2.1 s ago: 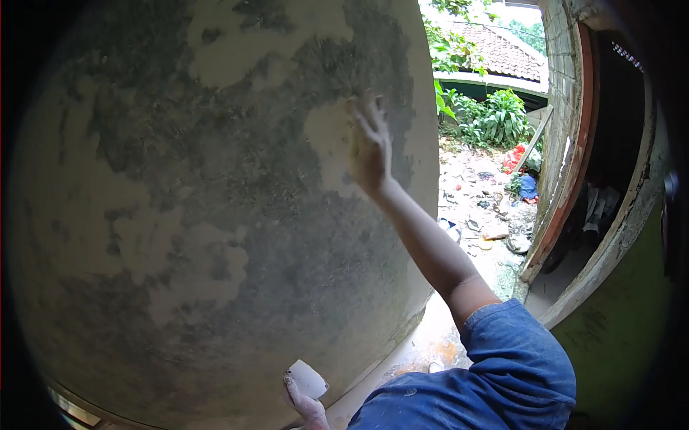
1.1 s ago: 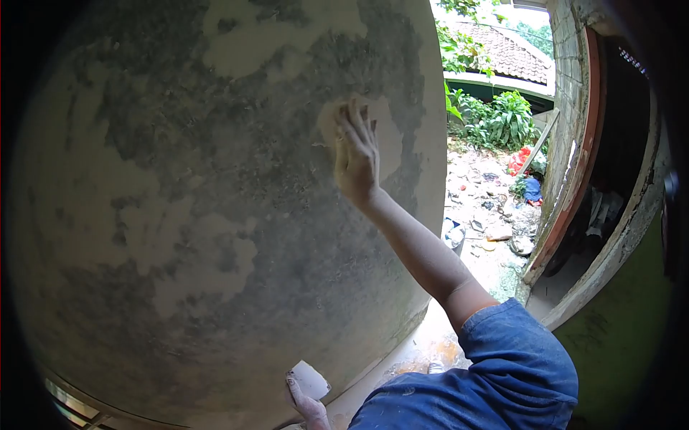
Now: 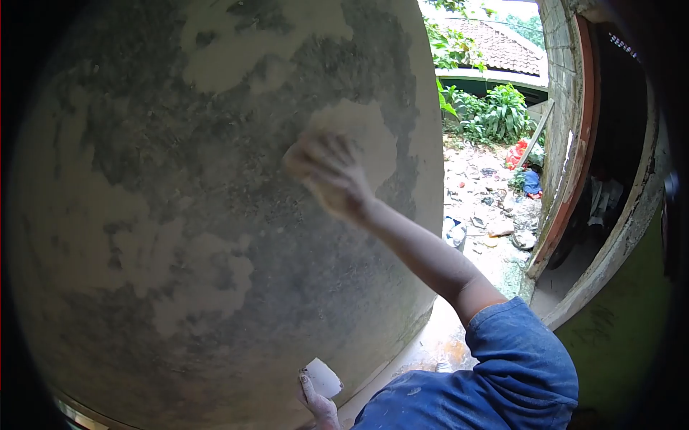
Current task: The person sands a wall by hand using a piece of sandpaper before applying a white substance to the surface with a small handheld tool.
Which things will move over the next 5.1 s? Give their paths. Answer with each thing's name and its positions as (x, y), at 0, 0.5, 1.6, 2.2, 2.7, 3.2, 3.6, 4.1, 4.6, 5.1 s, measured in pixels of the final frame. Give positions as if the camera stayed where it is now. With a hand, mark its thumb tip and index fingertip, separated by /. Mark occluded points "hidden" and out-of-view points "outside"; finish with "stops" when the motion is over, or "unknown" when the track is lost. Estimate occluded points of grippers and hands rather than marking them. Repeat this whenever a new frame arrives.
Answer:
white flat scraper: (323, 378) (317, 380) (339, 357) (376, 332) (395, 319) (398, 313) (401, 308) (400, 312) stops
folded brownish sandpaper: (301, 157) (367, 108) (361, 154) (393, 198) (428, 197) (445, 194) (446, 172) (447, 185) (444, 175) (446, 161)
left hand: (299, 378)/(307, 368) (292, 380)/(301, 370) (314, 363)/(319, 349) (352, 333)/(357, 322) (377, 316)/(382, 309) (381, 312)/(385, 306) (385, 306)/(389, 300) (382, 309)/(385, 304) stops
right hand: (305, 173)/(295, 162) (358, 131)/(352, 114) (356, 167)/(353, 142) (390, 210)/(390, 189) (424, 203)/(432, 184) (438, 197)/(441, 185) (446, 173)/(440, 172) (446, 178)/(439, 174) (444, 174)/(437, 174) (445, 165)/(437, 165)

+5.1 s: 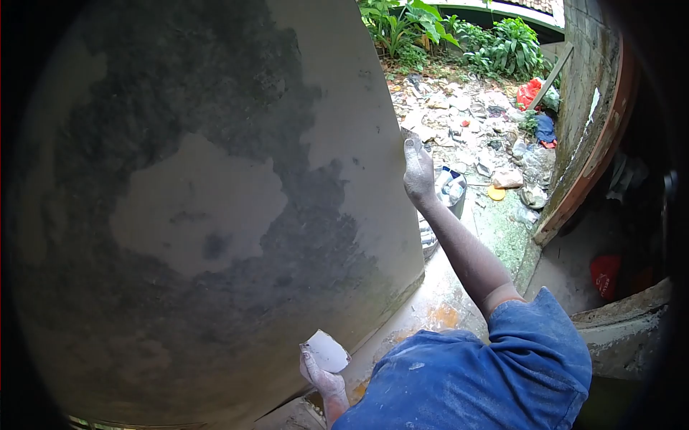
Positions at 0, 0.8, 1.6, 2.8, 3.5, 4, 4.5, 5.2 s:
folded brownish sandpaper: (410, 138) (410, 132) (409, 135) (410, 138) (413, 159) (403, 128) outside outside
right hand: (408, 145)/(397, 142) (409, 141)/(398, 137) (400, 146)/(392, 135) (407, 146)/(401, 139) (411, 162)/(407, 148) (395, 131)/(394, 112) outside (281, 2)/outside

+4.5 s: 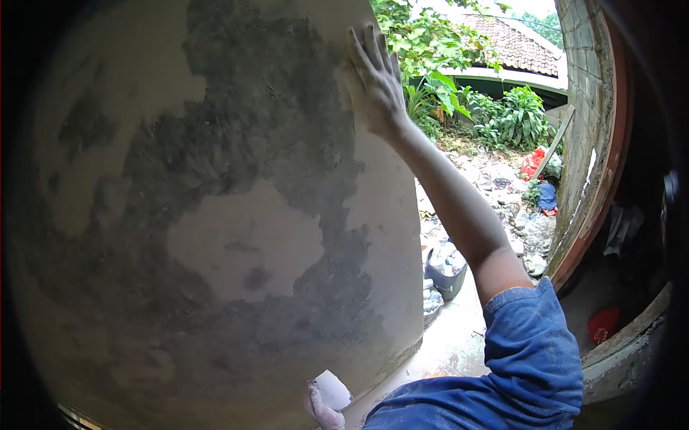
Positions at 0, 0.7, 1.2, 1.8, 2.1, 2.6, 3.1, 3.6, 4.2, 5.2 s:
white flat scraper: (333, 390) (333, 394) (334, 394) (333, 397) (330, 398) (329, 398) (329, 399) (336, 398) (335, 391) (304, 405)
folded brownish sandpaper: (356, 52) (350, 64) (373, 134) (371, 131) (364, 81) (364, 63) (370, 121) (377, 164) hidden (121, 88)
right hand: (344, 67)/(355, 29) (346, 85)/(357, 45) (372, 149)/(381, 115) (375, 148)/(374, 117) (363, 94)/(362, 64) (361, 79)/(361, 49) (372, 135)/(369, 106) (378, 174)/(376, 147) outside (125, 95)/(112, 77)

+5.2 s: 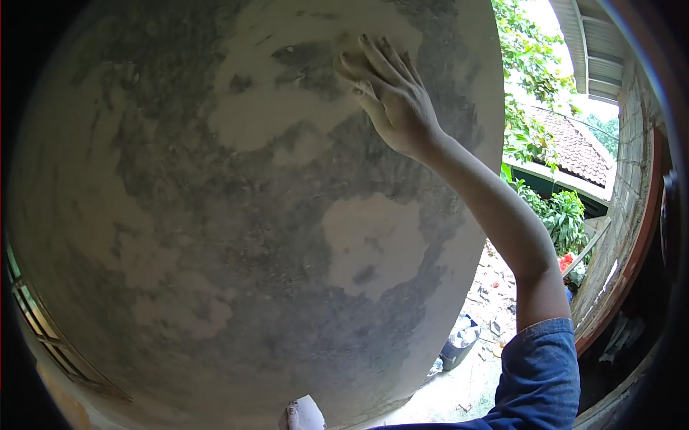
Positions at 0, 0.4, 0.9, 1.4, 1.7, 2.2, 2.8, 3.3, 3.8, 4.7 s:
white flat scraper: (311, 411) (296, 412) (279, 417) (267, 421) (267, 422) stops
folded brownish sandpaper: (353, 70) (315, 17) (319, 23) (315, 21) (286, 36) (280, 19) (279, 26) (250, 131) (274, 146) (271, 134)
right hand: (357, 79)/(347, 54) (305, 31)/(303, 9) (310, 32)/(306, 9) (318, 35)/(306, 13) (287, 58)/(282, 38) (280, 40)/(272, 21) (272, 38)/(266, 19) (250, 152)/(240, 127) (273, 164)/(265, 140) (268, 150)/(260, 137)

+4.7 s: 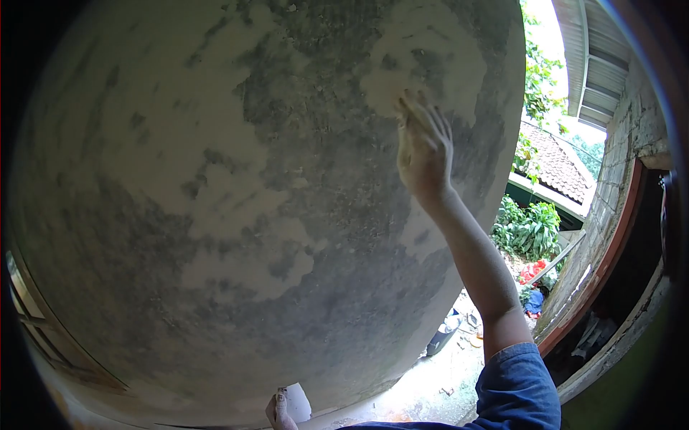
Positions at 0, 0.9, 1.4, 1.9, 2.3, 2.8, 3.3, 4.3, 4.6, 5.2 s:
white flat scraper: (297, 402) (302, 402) (299, 403) (295, 405) (294, 403) (293, 402) (299, 400) (299, 402) (316, 393) (345, 381)
folded brownish sandpaper: (405, 109) (421, 99) (410, 90) (361, 111) (410, 51) (454, 53) (470, 56) (449, 128) (481, 44) (443, 123)
left hand: (279, 393)/(283, 385) (283, 393)/(288, 386) (281, 395)/(286, 387) (278, 396)/(282, 390) (275, 394)/(282, 390) (277, 393)/(280, 389) (277, 393)/(286, 390) (281, 395)/(285, 389) (295, 388)/(304, 388) (327, 375)/(329, 370)
right hand: (399, 120)/(393, 108) (415, 110)/(411, 97) (399, 102)/(396, 87) (370, 113)/(361, 94) (405, 61)/(401, 50) (447, 52)/(446, 44) (459, 55)/(466, 43) (449, 138)/(443, 120) (478, 51)/(476, 37) (445, 128)/(435, 115)

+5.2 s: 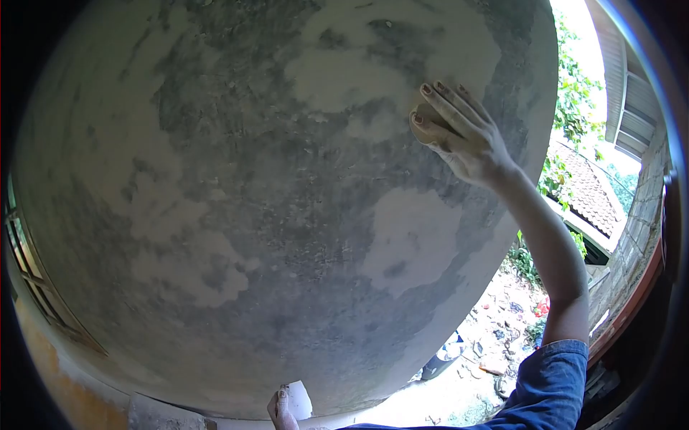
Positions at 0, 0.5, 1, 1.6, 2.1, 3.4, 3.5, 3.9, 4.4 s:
white flat scraper: (299, 400) (310, 407) stops
folded brownish sandpaper: (427, 123) (459, 70) (464, 62) (470, 58) (464, 88) (487, 69) (462, 93) (458, 105) (478, 80)
left hand: (281, 390)/(287, 385) (287, 401)/(295, 400) (289, 404)/(297, 400) stops
right hand: (431, 129)/(415, 111) (465, 86)/(451, 71) (473, 81)/(465, 71) (481, 78)/(475, 70) (482, 104)/(475, 96) (504, 85)/(499, 74) (489, 98)/(483, 89) (480, 113)/(476, 104) (498, 91)/(496, 83)

